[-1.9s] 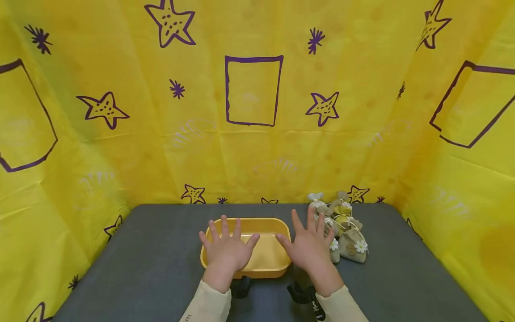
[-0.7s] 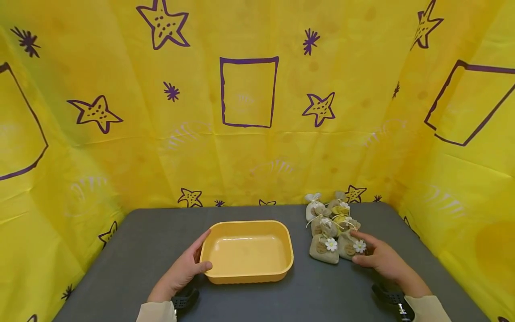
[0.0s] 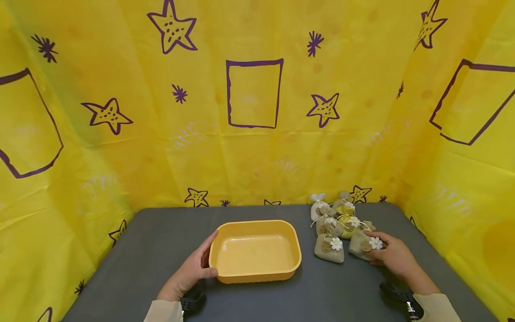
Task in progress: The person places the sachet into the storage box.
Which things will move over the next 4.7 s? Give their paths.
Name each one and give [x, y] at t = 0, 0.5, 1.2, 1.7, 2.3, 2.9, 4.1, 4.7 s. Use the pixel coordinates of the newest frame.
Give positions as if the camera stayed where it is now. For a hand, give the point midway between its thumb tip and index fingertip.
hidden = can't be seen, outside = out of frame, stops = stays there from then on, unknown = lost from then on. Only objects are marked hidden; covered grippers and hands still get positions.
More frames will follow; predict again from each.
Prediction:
burlap sachet with white flower: [365, 245] [381, 231] [339, 202] [286, 213] [242, 230] [228, 237] [232, 240] [232, 240]
right hand: [364, 246] [380, 233] [343, 202] [289, 212] [242, 228] [227, 238] [334, 216] [344, 241]

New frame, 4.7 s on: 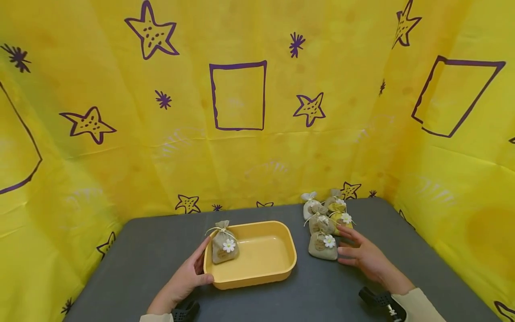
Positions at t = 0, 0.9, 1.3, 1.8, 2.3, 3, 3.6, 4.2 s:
burlap sachet with white flower: [323, 246] [323, 243] [322, 244] [321, 248] [324, 248] [311, 220] [268, 225] [252, 232]
right hand: [336, 238] [329, 246] [328, 248] [328, 253] [331, 251] [320, 225] [271, 228] [253, 236]

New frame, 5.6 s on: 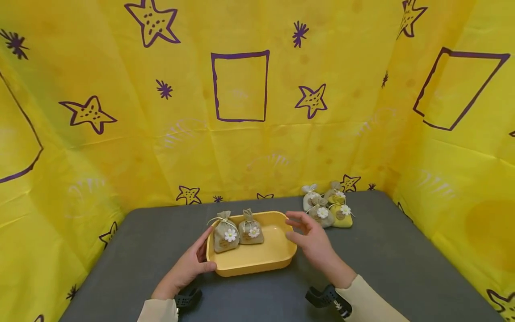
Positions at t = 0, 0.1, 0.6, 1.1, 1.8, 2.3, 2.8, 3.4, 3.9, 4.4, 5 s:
yellow sachet with white flower: [341, 216] [341, 216] [341, 216] [341, 216] [341, 216] [341, 213] [342, 211] [359, 204] [336, 212] [286, 224] [274, 222]
right hand: [283, 226] [294, 227] [345, 234] [353, 225] [348, 213] [339, 213] [340, 213] [358, 207] [338, 216] [287, 228] [273, 225]

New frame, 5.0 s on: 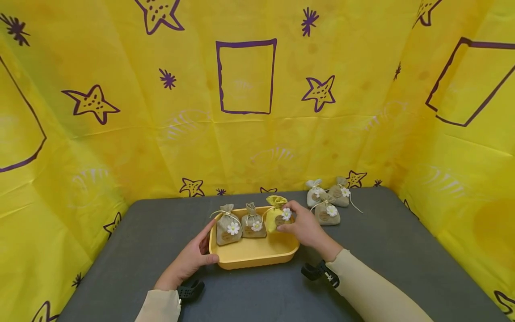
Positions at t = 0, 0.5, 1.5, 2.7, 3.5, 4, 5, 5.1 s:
yellow sachet with white flower: [278, 217] [277, 227] stops
right hand: [276, 221] [276, 223] [310, 218] [338, 216] [327, 213] [326, 218] stops

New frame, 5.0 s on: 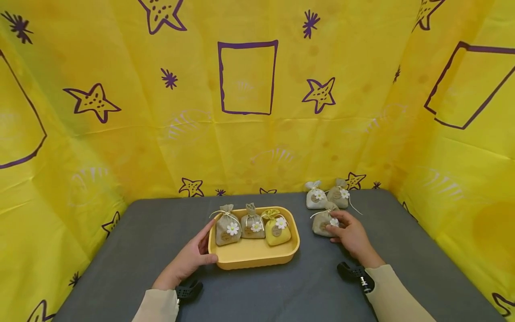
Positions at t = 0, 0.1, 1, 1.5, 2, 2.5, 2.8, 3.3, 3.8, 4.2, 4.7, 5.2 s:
burlap sachet with white flower: [325, 223] [325, 223] [301, 217] [265, 223] [239, 235] [230, 236] [228, 237] [229, 245] stops
right hand: [326, 222] [326, 221] [305, 220] [267, 227] [237, 237] [229, 237] [225, 237] [230, 238] [279, 232] [333, 238] [360, 234] [351, 212]

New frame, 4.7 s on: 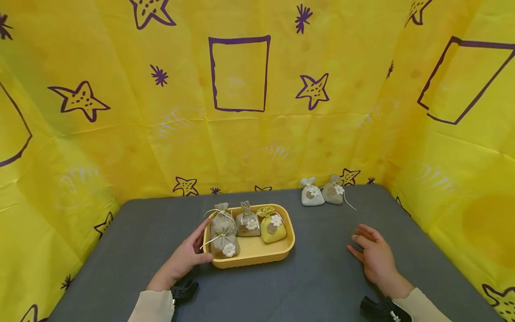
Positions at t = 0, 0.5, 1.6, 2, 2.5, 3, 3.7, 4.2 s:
burlap sachet with white flower: [332, 192] [332, 192] [331, 193] [331, 195] [334, 198] [332, 190] [279, 219] [255, 229]
right hand: [355, 230] [346, 208] [334, 196] [334, 199] [339, 195] [336, 188] [284, 219] [257, 231]

